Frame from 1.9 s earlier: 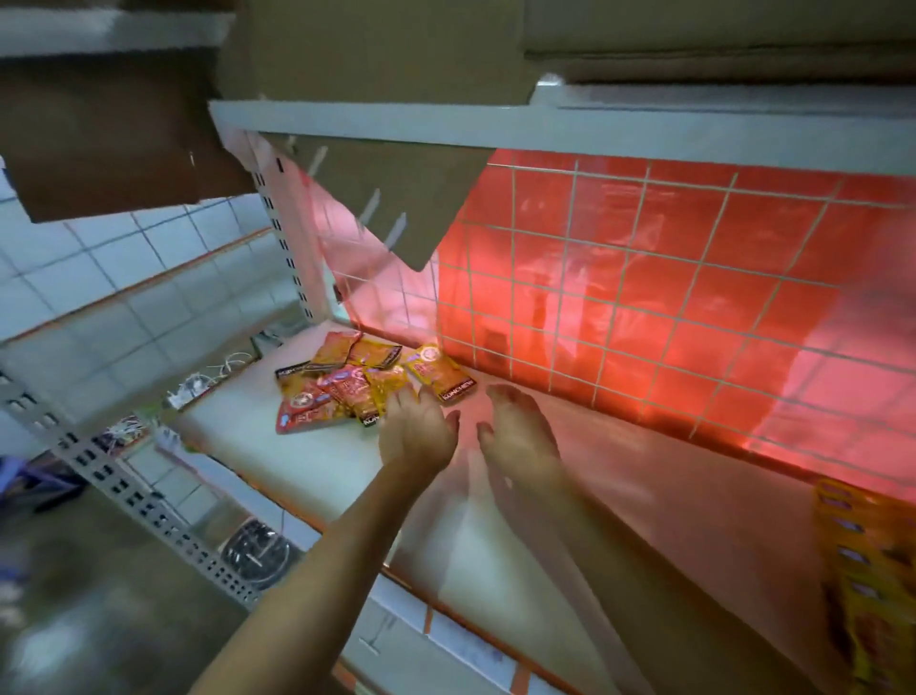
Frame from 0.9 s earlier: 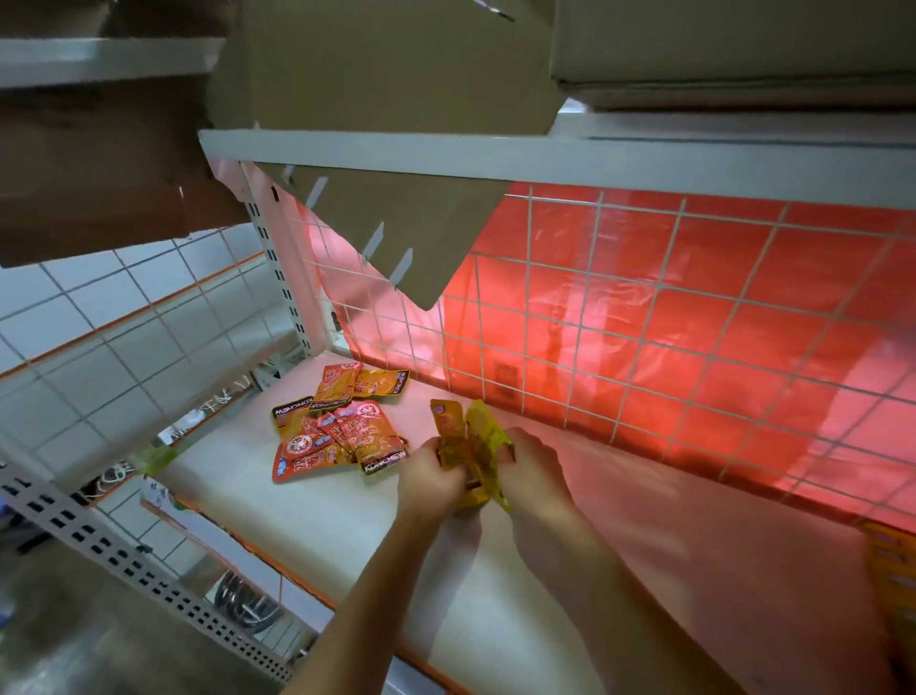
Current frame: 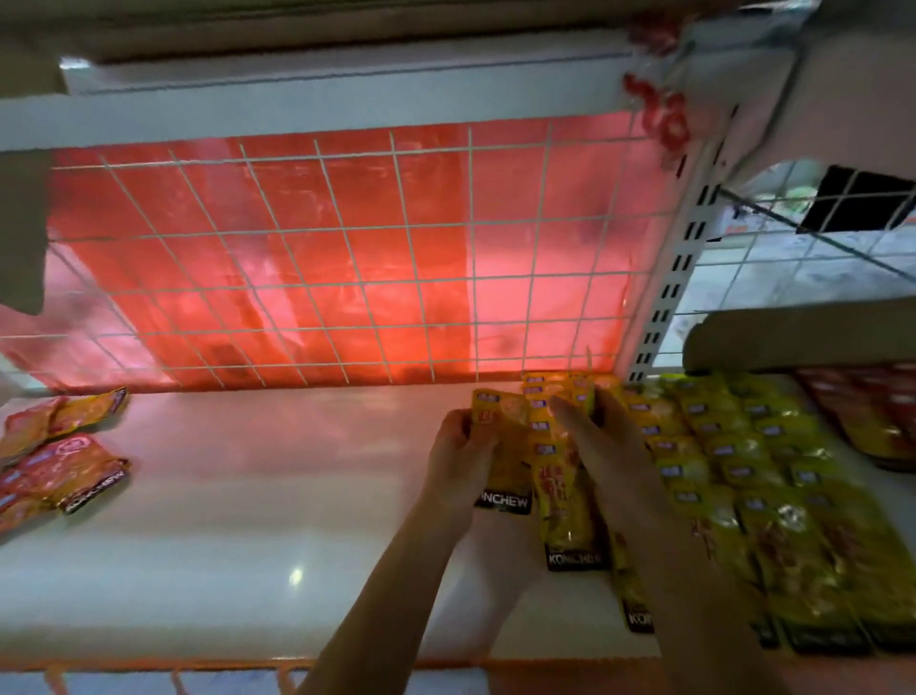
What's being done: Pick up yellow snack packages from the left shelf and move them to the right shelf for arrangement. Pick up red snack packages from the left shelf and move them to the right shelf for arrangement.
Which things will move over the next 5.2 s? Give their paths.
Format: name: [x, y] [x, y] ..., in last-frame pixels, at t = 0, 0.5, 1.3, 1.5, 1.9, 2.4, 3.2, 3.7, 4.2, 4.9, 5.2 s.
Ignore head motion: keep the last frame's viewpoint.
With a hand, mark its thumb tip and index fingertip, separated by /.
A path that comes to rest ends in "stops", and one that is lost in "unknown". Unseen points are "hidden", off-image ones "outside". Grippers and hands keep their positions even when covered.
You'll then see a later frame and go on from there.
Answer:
yellow snack package: [502, 450] [575, 532] [571, 481] [571, 481] [571, 481] [571, 481] hidden hidden hidden hidden hidden
yellow snack package: [578, 416] [634, 452] [591, 566] [590, 569] [585, 570] stops
red snack package: [74, 471] [74, 471] [74, 471] [74, 471] [74, 471] [74, 471] [74, 471] [75, 465] [112, 442] [407, 413] [619, 493]
red snack package: outside outside outside outside outside outside outside outside outside [344, 422] [513, 487]
left hand: [495, 421]/[495, 422] [547, 503]/[547, 505] [534, 472]/[536, 485] [536, 477]/[537, 486] [530, 470]/[533, 478] [509, 460]/[505, 466] [172, 506]/[157, 478] [5, 489]/[7, 490] [12, 479]/[14, 481] [325, 422]/[326, 414] [525, 432]/[537, 464]
right hand: [543, 393]/[553, 411] [619, 434]/[618, 438] [598, 531]/[605, 526] [599, 532]/[607, 481] [599, 536]/[595, 473] [579, 502]/[572, 466] [182, 530]/[174, 519] [30, 503]/[52, 449] [95, 475]/[95, 457] [382, 467]/[378, 440] [667, 527]/[640, 493]

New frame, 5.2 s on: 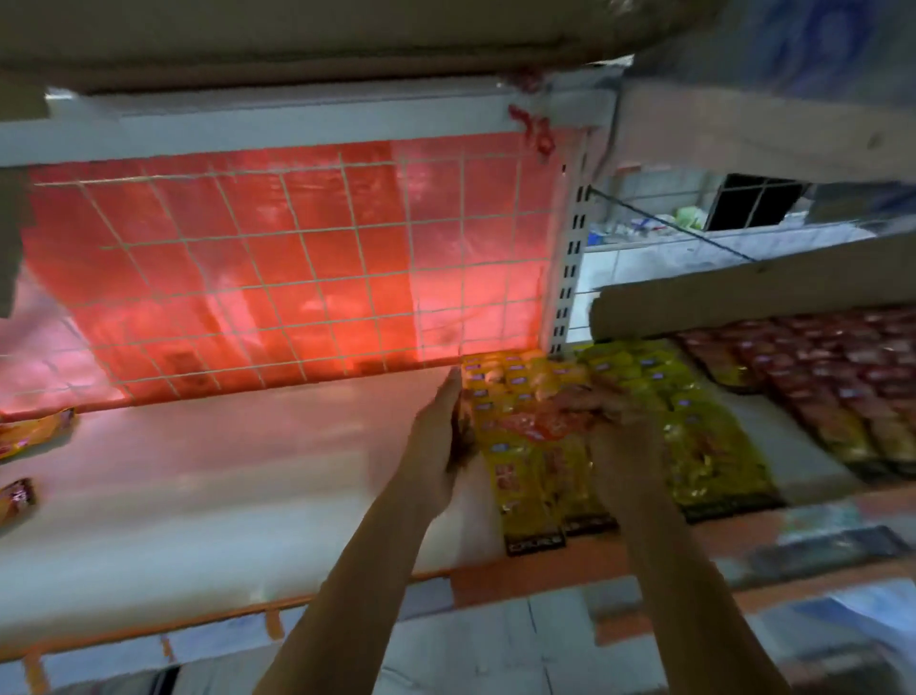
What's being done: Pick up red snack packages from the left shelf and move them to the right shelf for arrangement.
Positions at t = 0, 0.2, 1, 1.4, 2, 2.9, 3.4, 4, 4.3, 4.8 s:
red snack package: [544, 423] [648, 446] [795, 415] [804, 409] [836, 370] [817, 374] [811, 377] [763, 397] stops
red snack package: [461, 423] [586, 415] [753, 374] [784, 350] [745, 376] [736, 377] [734, 379] [723, 356] stops
left hand: [466, 377]/[478, 402] [618, 403]/[613, 417] [770, 399]/[754, 383] [773, 368]/[780, 365] [743, 367]/[722, 362] [756, 361]/[711, 346] [751, 358]/[719, 343] [756, 371]/[725, 346] [755, 377]/[720, 359] [735, 380]/[724, 369]
right hand: [577, 432]/[552, 403] [686, 444]/[673, 423] [823, 407]/[840, 382] [841, 401]/[830, 382] [858, 373]/[838, 338] [832, 379]/[814, 345] [824, 382]/[810, 348] [804, 379]/[786, 352] [806, 380]/[786, 353] [769, 395]/[747, 375]

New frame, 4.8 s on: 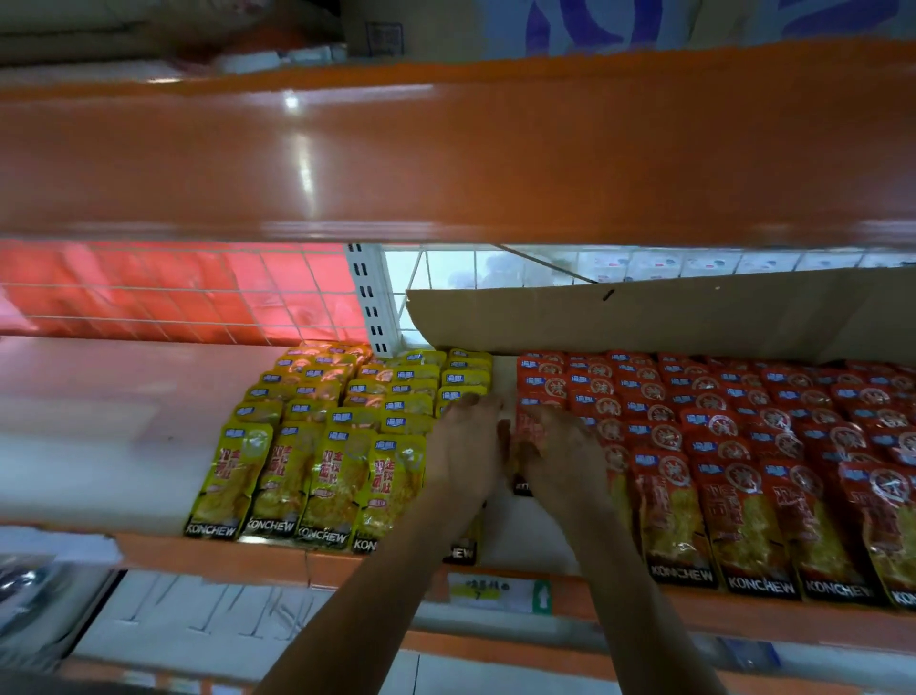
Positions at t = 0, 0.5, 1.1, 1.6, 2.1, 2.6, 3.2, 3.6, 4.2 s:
red snack package: hidden outside outside outside outside outside [63, 455] [239, 468] [584, 464]
red snack package: hidden outside outside outside outside outside [8, 451] [209, 451] [506, 463]
left hand: [497, 415]/[499, 402] [184, 455]/[183, 450] outside outside outside outside outside/[1, 437] [202, 418]/[185, 447] [506, 453]/[497, 436]
right hand: [528, 440]/[523, 413] [218, 485]/[217, 448] outside outside outside outside [55, 455]/[95, 442] [239, 458]/[262, 468] [595, 469]/[589, 481]

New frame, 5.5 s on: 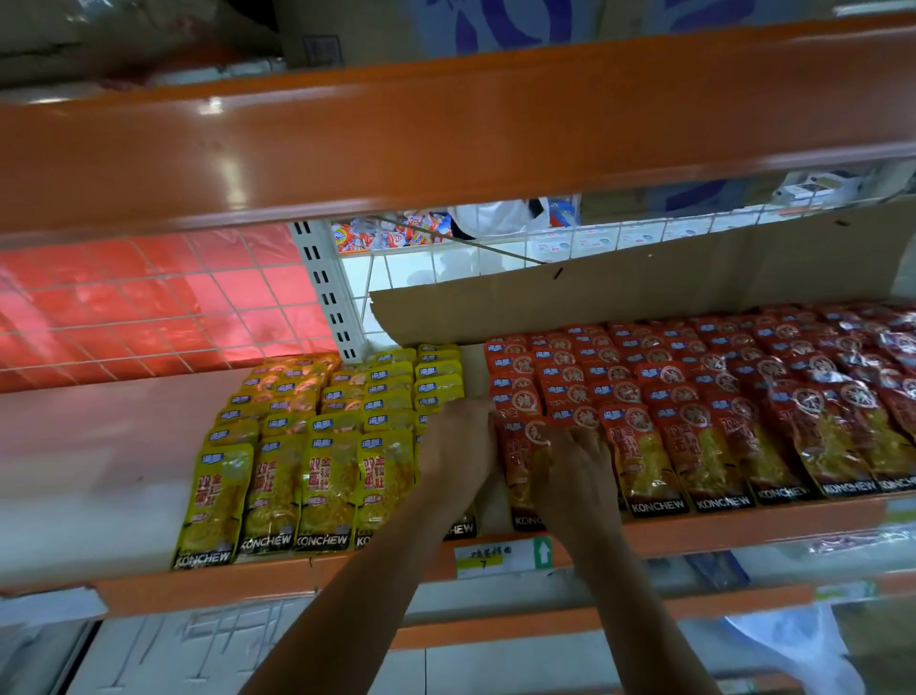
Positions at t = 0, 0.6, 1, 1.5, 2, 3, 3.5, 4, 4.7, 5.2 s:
red snack package: outside outside outside outside outside outside [50, 404] [156, 403] [335, 428] [361, 452]
yellow snack package: outside outside outside outside outside outside [43, 414] [170, 430] [249, 454] [235, 498]
left hand: [485, 407]/[498, 406] [272, 410]/[279, 406] [19, 423]/[28, 400] outside outside outside [54, 440]/[41, 369] [151, 425]/[152, 343] [258, 452]/[251, 423] [242, 493]/[236, 475]
right hand: [538, 460]/[537, 422] [295, 447]/[293, 418] [44, 453]/[44, 426] outside outside outside [60, 401]/[58, 399] [177, 387]/[181, 388] [353, 409]/[344, 409] [355, 449]/[372, 423]

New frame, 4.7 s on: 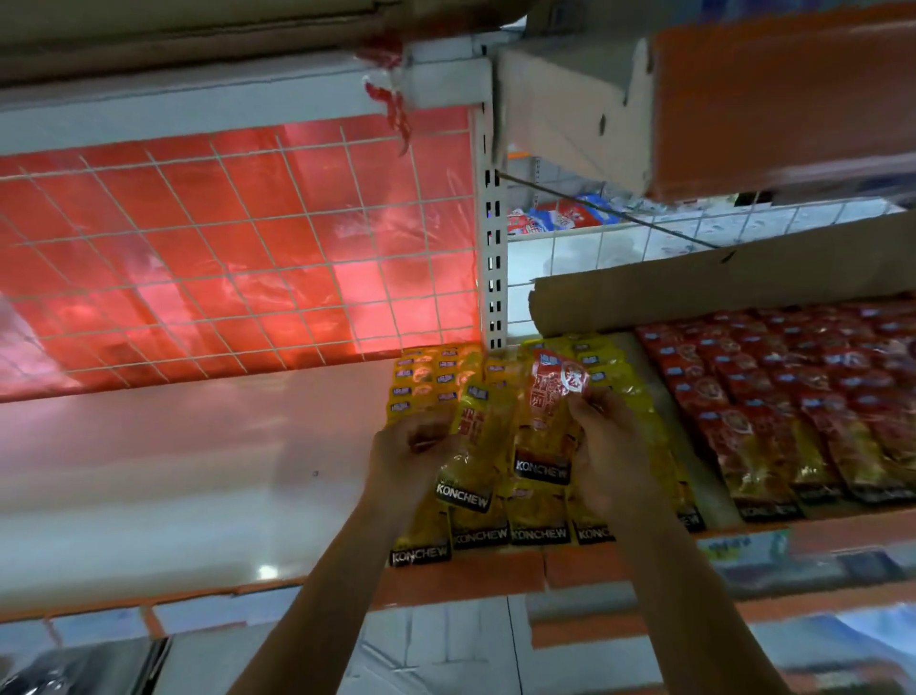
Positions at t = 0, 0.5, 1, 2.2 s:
red snack package: [550, 417] [571, 443] [616, 474] [831, 447]
yellow snack package: [474, 444] [471, 490] [484, 483] [573, 497]
left hand: [459, 444]/[455, 413] [454, 485]/[443, 468] [496, 484]/[496, 473] [824, 491]/[806, 441]
right hand: [565, 397]/[565, 397] [569, 439]/[576, 412] [616, 469]/[627, 435] [845, 465]/[845, 395]

